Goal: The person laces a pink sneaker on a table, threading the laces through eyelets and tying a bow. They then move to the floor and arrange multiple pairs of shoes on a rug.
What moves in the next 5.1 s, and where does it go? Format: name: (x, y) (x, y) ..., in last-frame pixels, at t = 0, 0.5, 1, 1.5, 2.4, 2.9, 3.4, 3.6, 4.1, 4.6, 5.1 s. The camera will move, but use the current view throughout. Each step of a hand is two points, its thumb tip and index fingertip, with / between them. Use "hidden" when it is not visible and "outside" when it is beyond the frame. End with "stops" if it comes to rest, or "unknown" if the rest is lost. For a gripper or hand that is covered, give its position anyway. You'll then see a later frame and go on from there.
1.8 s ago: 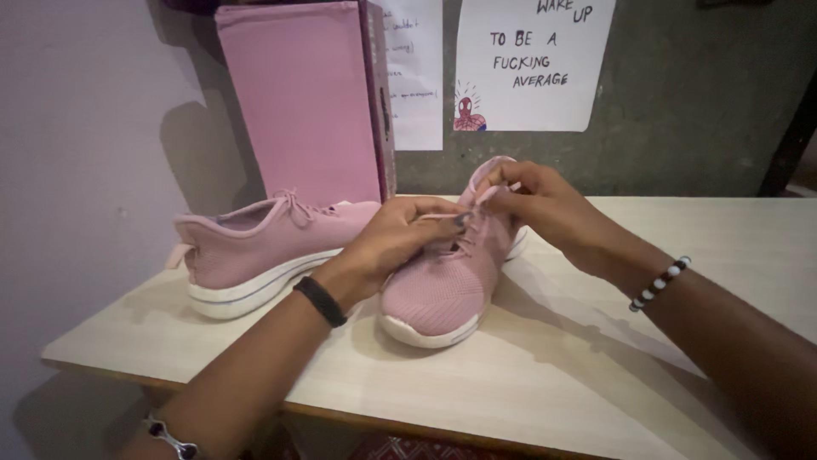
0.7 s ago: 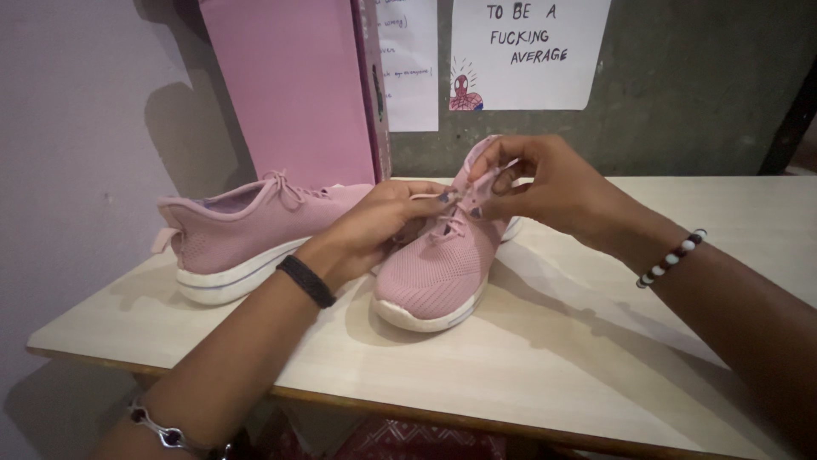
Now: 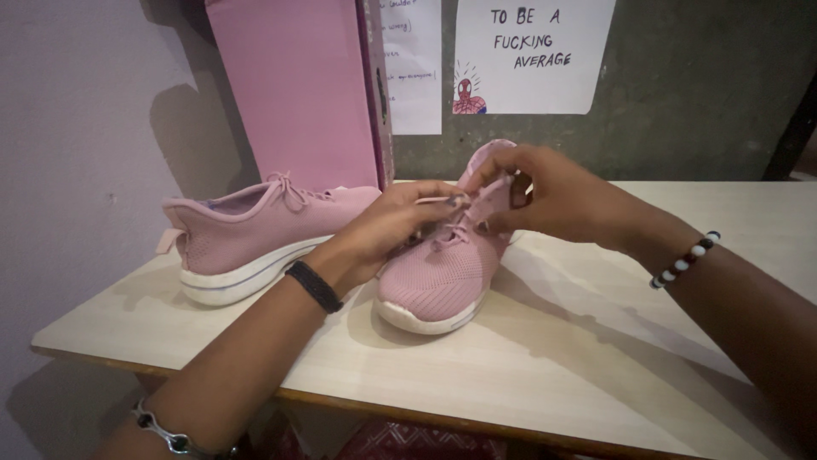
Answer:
pink shoelace: (454, 220) (453, 218) (454, 220) (455, 218) (456, 217) (506, 194) (515, 191) (517, 194) (525, 234) (515, 256) (513, 244)
left hand: (452, 209)/(468, 201) (455, 203)/(467, 201) (454, 207)/(465, 202) (452, 210)/(465, 209) (454, 195)/(457, 220) (481, 239)/(462, 204) (480, 244)/(466, 184) (481, 244)/(472, 182) (484, 251)/(471, 182) (490, 249)/(465, 187) (469, 214)/(484, 190)
right hand: (485, 229)/(467, 195) (490, 213)/(483, 206) (492, 200)/(480, 198) (489, 201)/(481, 197) (485, 204)/(484, 198) (637, 79)/(635, 80) (660, 85)/(668, 89) (680, 113)/(684, 115) (541, 147)/(545, 144) (531, 137)/(501, 152) (502, 162)/(495, 154)

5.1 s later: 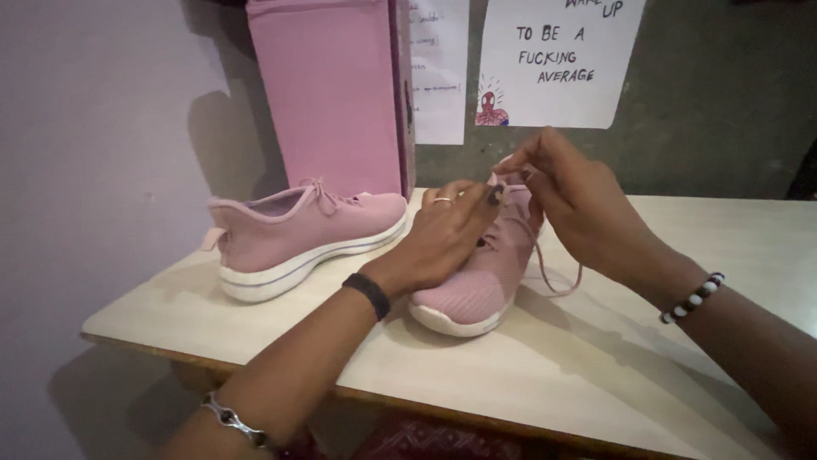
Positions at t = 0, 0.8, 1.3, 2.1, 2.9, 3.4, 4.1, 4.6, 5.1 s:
pink knit sneaker: (485, 261) (488, 275) (486, 280) (486, 283) (486, 281) (489, 281) (485, 276) (484, 270) (482, 271)
pink shoelace: (537, 253) (512, 240) (497, 238) (491, 240) (473, 228) (471, 224) (461, 221) (504, 212) (481, 212)
left hand: (494, 222)/(507, 200) (475, 204)/(449, 186) (468, 193)/(463, 217) (472, 188)/(478, 212) (418, 161)/(430, 158) (423, 170)/(414, 189) (436, 199)/(424, 201) (446, 193)/(427, 172) (455, 164)/(458, 195)
right hand: (529, 173)/(522, 165) (537, 182)/(533, 184) (512, 214)/(499, 188) (497, 223)/(500, 186) (503, 230)/(490, 191) (513, 210)/(481, 197) (487, 243)/(477, 237) (602, 116)/(588, 156) (533, 163)/(521, 194)

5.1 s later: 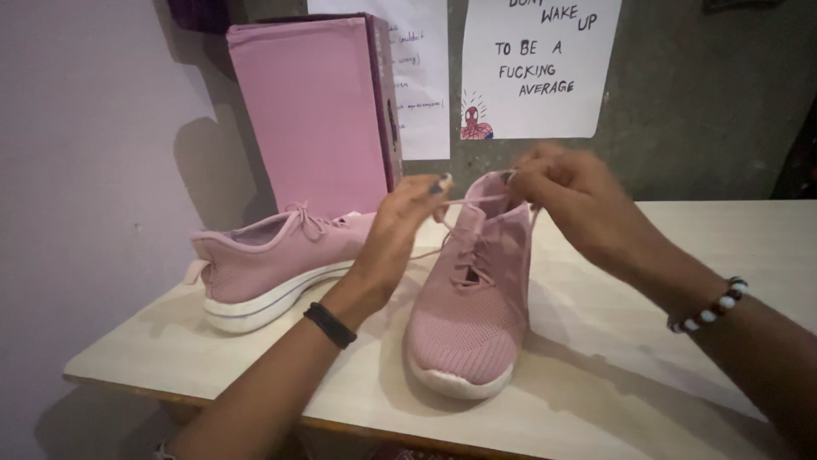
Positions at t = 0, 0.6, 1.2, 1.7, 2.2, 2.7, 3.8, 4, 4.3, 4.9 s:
pink knit sneaker: (472, 289) (453, 278) (451, 283) (452, 286) (450, 282) stops
pink shoelace: (467, 231) (445, 228) (454, 245) stops
left hand: (439, 184)/(445, 214) (403, 188)/(406, 207) (450, 196)/(460, 180) (457, 207)/(457, 210) (458, 206)/(454, 203) (455, 213)/(454, 212) (454, 230)/(466, 214) (456, 235)/(474, 217) (451, 233)/(467, 213) (451, 232)/(464, 214)
right hand: (516, 180)/(507, 211) (513, 191)/(512, 197) (483, 221)/(487, 217) (485, 207)/(471, 193) (480, 246)/(472, 215) (491, 242)/(487, 212) (501, 221)/(488, 218) stops

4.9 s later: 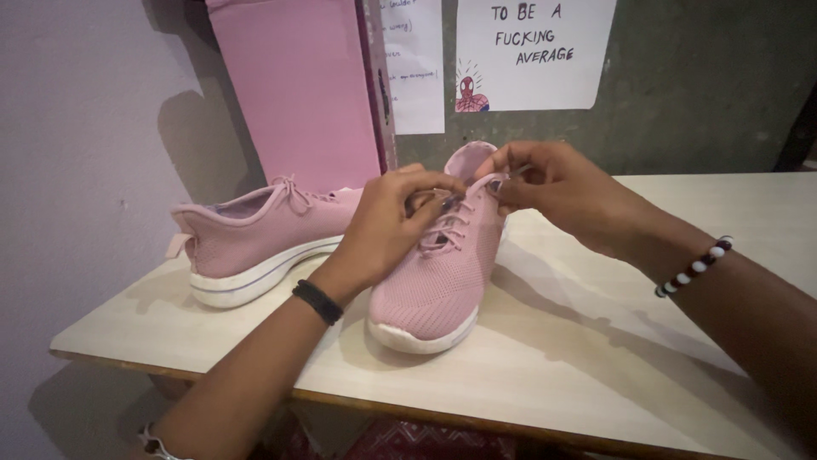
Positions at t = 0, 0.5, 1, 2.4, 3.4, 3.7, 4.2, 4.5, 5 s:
pink knit sneaker: (439, 253) (439, 253) (436, 251) (443, 249) (449, 268) (469, 269) (473, 275) stops
pink shoelace: (449, 220) (452, 219) (458, 203) (464, 198) (461, 218) (473, 218) (486, 218) (491, 217) (480, 226)
left hand: (445, 205)/(458, 186) (450, 207)/(463, 187) (454, 201)/(458, 197) (435, 174)/(437, 169) (442, 162)/(426, 188) (427, 152)/(421, 194) (451, 183)/(452, 168) (448, 176)/(458, 176) (451, 182)/(453, 185)
right hand: (496, 189)/(483, 185) (488, 206)/(483, 181) (512, 128)/(507, 129) (571, 108)/(571, 111) (502, 167)/(493, 193) (512, 165)/(515, 192) (565, 119)/(548, 133) (568, 101)/(563, 97) (493, 184)/(483, 173)

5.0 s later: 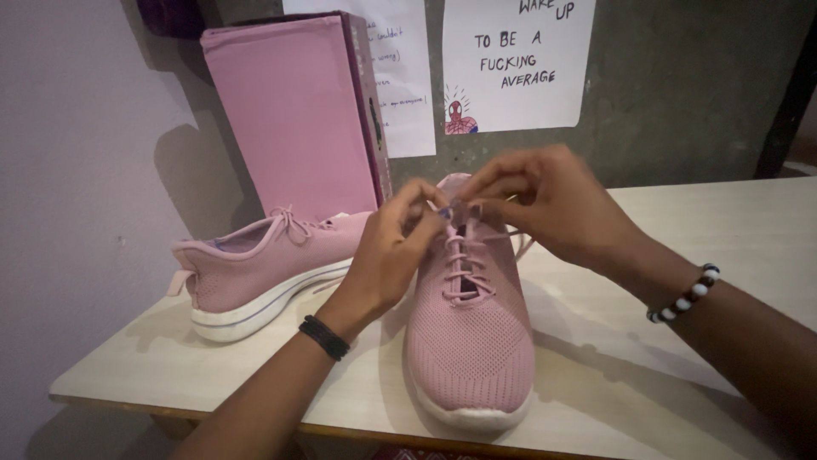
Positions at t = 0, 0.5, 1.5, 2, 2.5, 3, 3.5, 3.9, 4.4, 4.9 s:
pink shoelace: (471, 253) (467, 252) (459, 257) (457, 257) (435, 252) (451, 252) (426, 253) (444, 250) (473, 228) (442, 239)
left hand: (441, 212)/(442, 214) (427, 217)/(428, 201) (430, 205)/(429, 222) (428, 206)/(431, 209) (345, 155)/(363, 180) (415, 206)/(404, 233) (402, 191)/(416, 211) (411, 207)/(409, 219) (413, 219)/(398, 227) (399, 180)/(436, 206)
right hand: (481, 212)/(471, 201) (476, 220)/(466, 203) (461, 229)/(448, 198) (463, 231)/(450, 192) (482, 216)/(447, 206) (491, 203)/(468, 215) (439, 266)/(432, 242) (457, 235)/(458, 250) (534, 141)/(521, 165) (462, 210)/(492, 206)

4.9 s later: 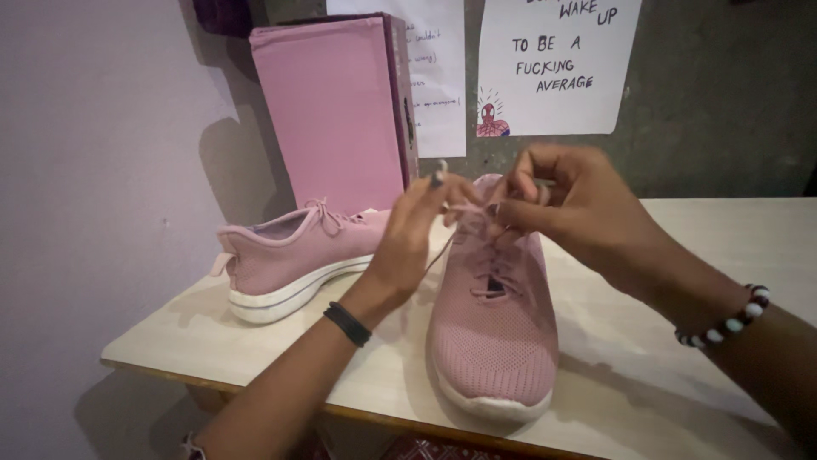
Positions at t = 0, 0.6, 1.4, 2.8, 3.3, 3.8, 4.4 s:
left hand: (441, 178)/(475, 204) (435, 185)/(436, 206) (480, 196)/(492, 173) (476, 215)/(478, 207) (478, 217)/(483, 207) (473, 223)/(493, 212) (476, 224)/(490, 214)
right hand: (502, 210)/(533, 207) (538, 213)/(535, 206) (486, 221)/(488, 214) (514, 244)/(498, 217) (523, 240)/(522, 207) (523, 240)/(522, 207) (519, 242)/(518, 216)

